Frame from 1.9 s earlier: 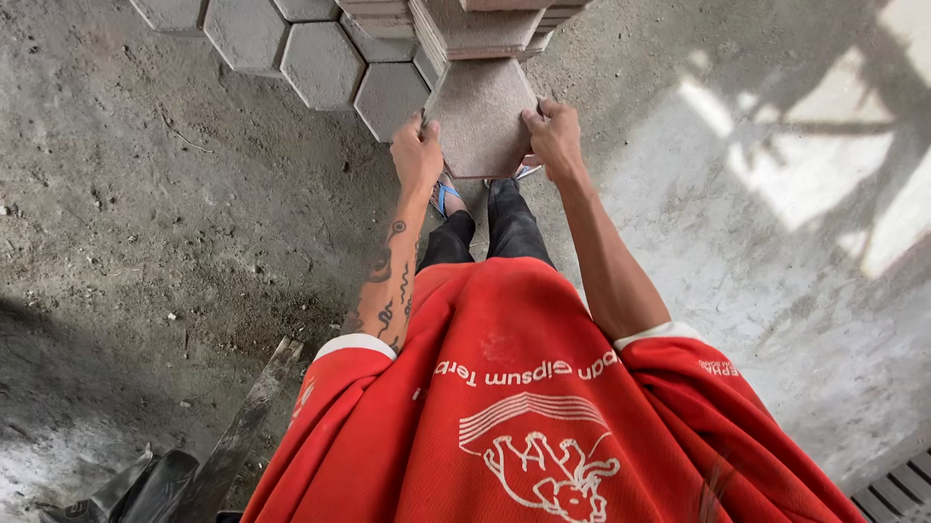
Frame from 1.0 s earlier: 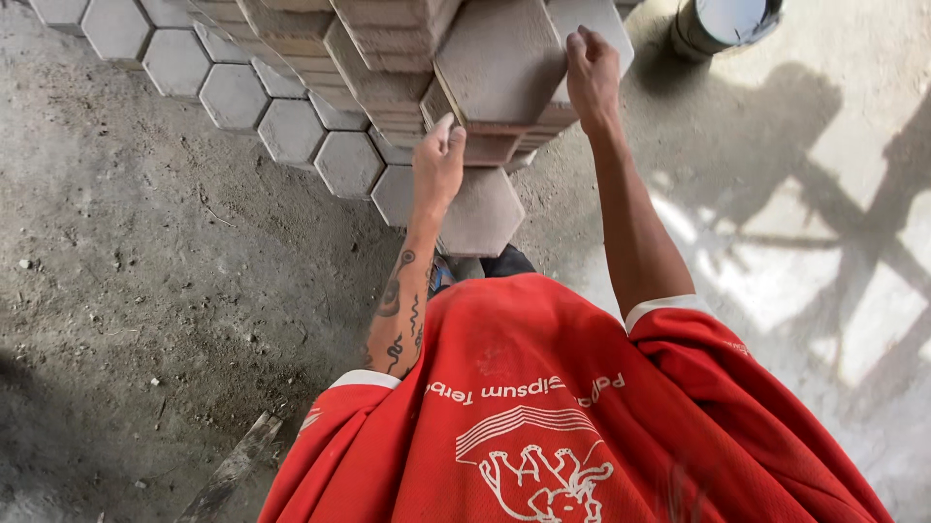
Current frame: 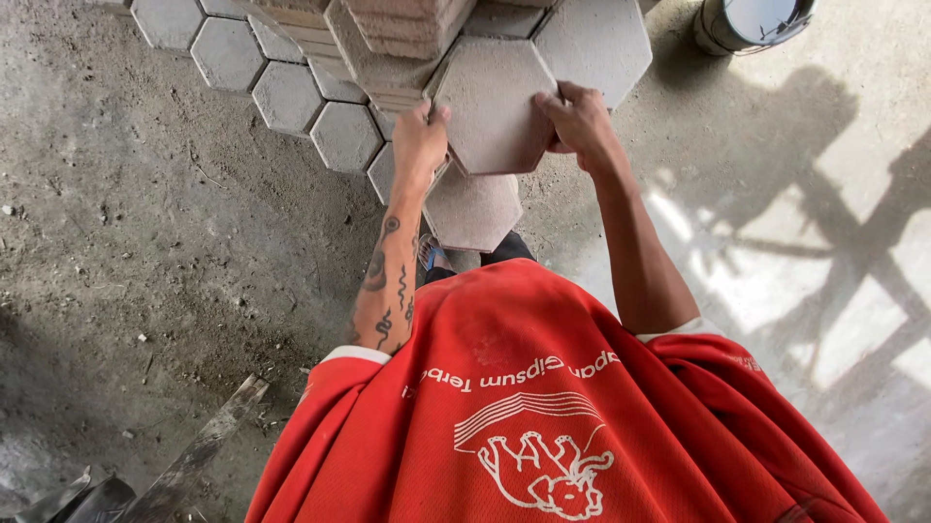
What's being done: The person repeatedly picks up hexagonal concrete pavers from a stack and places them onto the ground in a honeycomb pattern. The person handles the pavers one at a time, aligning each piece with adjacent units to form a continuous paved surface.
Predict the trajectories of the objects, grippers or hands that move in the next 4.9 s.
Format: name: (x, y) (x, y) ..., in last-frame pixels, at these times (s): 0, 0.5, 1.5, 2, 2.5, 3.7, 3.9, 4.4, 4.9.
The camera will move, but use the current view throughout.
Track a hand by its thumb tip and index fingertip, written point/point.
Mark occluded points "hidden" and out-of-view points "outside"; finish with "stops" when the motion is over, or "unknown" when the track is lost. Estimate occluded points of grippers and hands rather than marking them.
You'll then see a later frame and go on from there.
hexagonal concrete paver: (495, 105) (470, 239) (467, 204) (473, 205) (469, 216) (462, 205) stops
left hand: (446, 110)/(428, 106) (409, 271)/(412, 242) (418, 209)/(414, 199) (421, 205)/(416, 195) (395, 251)/(391, 235) outside outside outside outside
right hand: (536, 92)/(548, 85) (523, 276)/(530, 248) (508, 222)/(512, 205) (508, 214)/(516, 201) (493, 252)/(527, 224) outside outside outside outside

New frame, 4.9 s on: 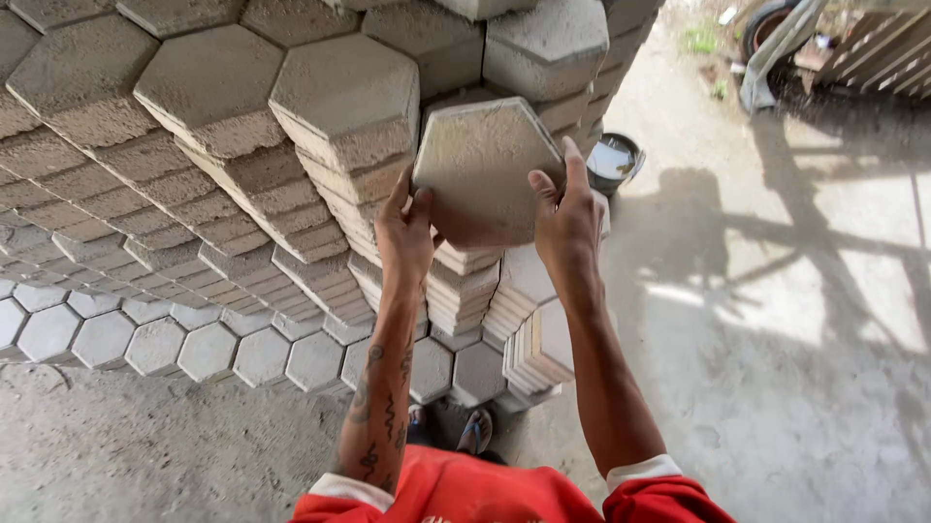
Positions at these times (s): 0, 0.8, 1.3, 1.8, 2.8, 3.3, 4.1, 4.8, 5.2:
hexagonal concrete paver: (484, 171) (460, 373) (477, 345) stops
left hand: (421, 187)/(408, 159) (428, 375)/(429, 365) (456, 341)/(459, 334) (455, 348)/(453, 353) (425, 388)/(415, 396) (405, 277)/(420, 273) (414, 172)/(408, 153) (439, 155)/(444, 190) (440, 160)/(429, 160)
right hand: (540, 165)/(565, 137) (481, 396)/(494, 395) (489, 364)/(497, 364) (490, 362)/(491, 370) (480, 379)/(476, 384) (504, 262)/(496, 274) (473, 130)/(471, 123) (482, 68)/(465, 80) (493, 77)/(472, 81)

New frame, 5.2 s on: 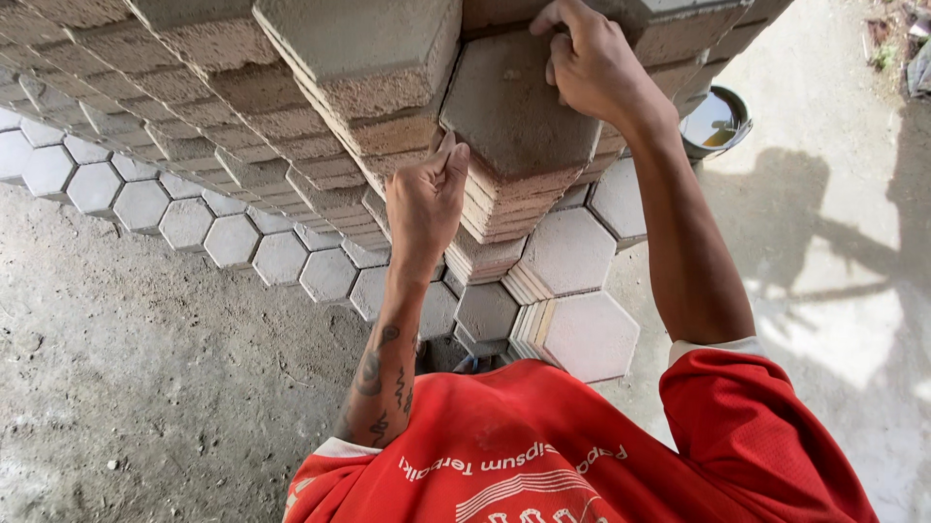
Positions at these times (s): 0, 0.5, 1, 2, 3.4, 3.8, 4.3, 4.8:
hexagonal concrete paver: (516, 105) (502, 116) (536, 209) hidden (525, 160) (514, 179) (485, 286) (463, 357)
left hand: (464, 152)/(455, 140) (477, 182)/(453, 143) (522, 259)/(506, 219) (558, 337)/(562, 332) (458, 161)/(432, 143) (438, 181)/(436, 151) (426, 280)/(430, 245) (444, 333)/(445, 323)
right hand: (569, 40)/(538, 38) (542, 123)/(533, 104) (565, 224)/(564, 223) (611, 364)/(652, 353) (609, 172)/(644, 152) (583, 194)/(582, 169) (519, 338)/(546, 322) (478, 367)/(492, 379)

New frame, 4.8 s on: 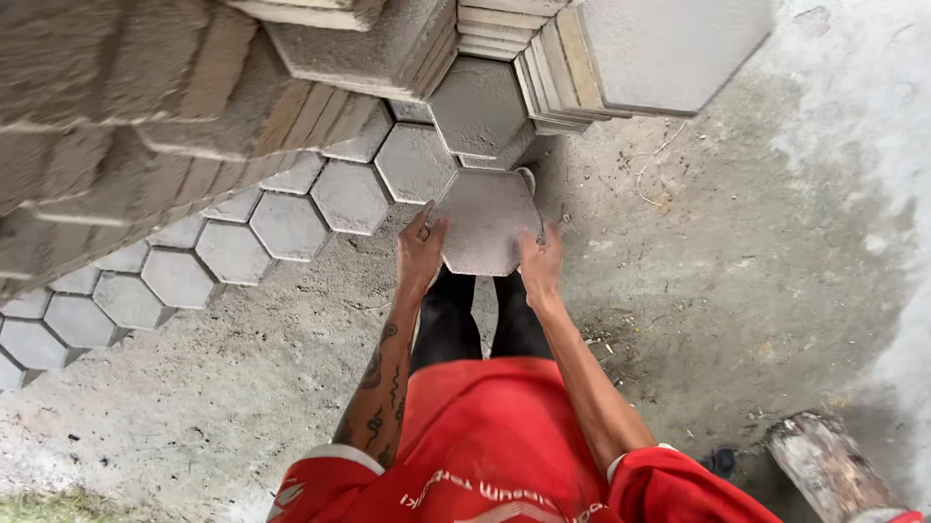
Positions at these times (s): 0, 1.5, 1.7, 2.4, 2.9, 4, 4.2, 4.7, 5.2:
hexagonal concrete paver: (487, 221) (479, 107) stops
hexagonal concrete paver: hidden hidden hidden hidden hidden (287, 39) (415, 244) (490, 204) (484, 144)
left hand: (439, 219)/(429, 201) (445, 130)/(437, 124) (442, 157)/(439, 153) (223, 209)/(249, 147) unknown
right hand: (517, 220)/(543, 211) (511, 127)/(515, 137) (505, 156)/(510, 157) outside unknown

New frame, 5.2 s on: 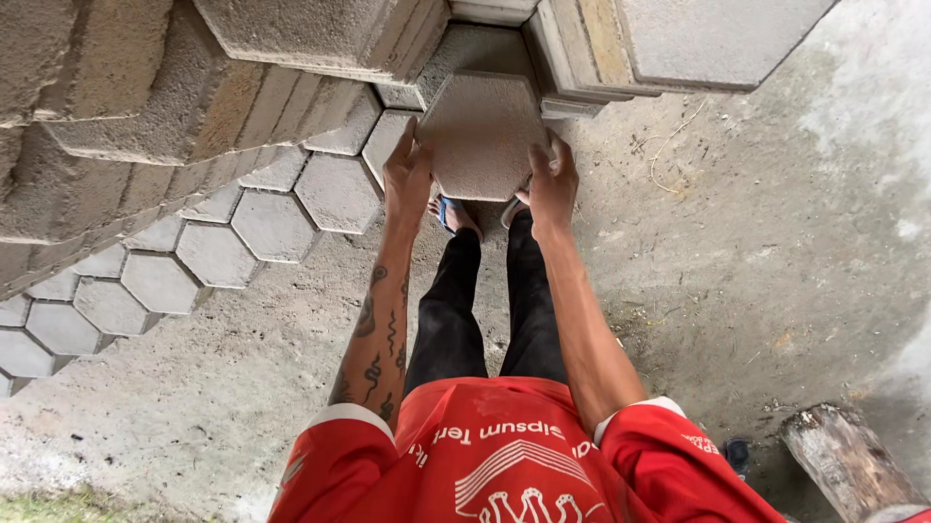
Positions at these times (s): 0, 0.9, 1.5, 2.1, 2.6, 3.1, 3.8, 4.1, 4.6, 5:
hexagonal concrete paver: (480, 135) (458, 88) (477, 64) (480, 83) (477, 94) (463, 122) stops
left hand: (425, 153)/(412, 125) (411, 122)/(403, 106) (427, 98)/(432, 124) (425, 106)/(434, 126) (434, 137)/(426, 104) (386, 288)/(387, 263) unknown
right hand: (533, 138)/(546, 127) (502, 103)/(492, 115) (528, 92)/(514, 103) (520, 128)/(517, 155) (508, 134)/(534, 125) (478, 276)/(473, 277) unknown

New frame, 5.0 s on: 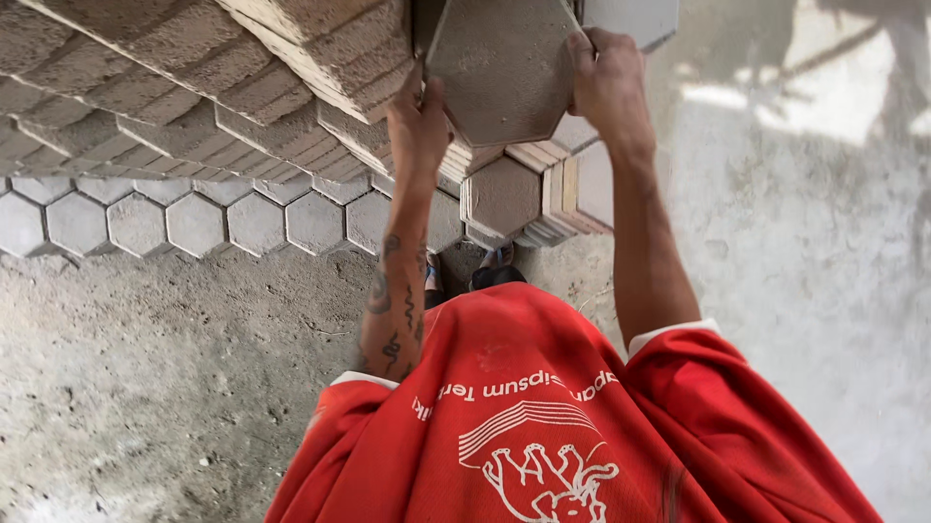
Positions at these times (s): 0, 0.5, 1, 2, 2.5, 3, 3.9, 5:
hexagonal concrete paver: (502, 65) (500, 226) (501, 239) (500, 215) (503, 206) (513, 191) stops
left hand: (434, 84)/(420, 57) (448, 236)/(444, 212) (468, 230)/(466, 213) (463, 215)/(466, 204) (470, 222)/(465, 205) (478, 212)/(479, 192) (453, 184)/(459, 169) (456, 94)/(448, 98)
right hand: (575, 38)/(561, 52) (555, 252)/(563, 234) (539, 248)/(535, 266) (514, 231)/(503, 237) (527, 259)/(515, 251) (526, 224)/(523, 226) (532, 182)/(535, 179) outside/(558, 17)

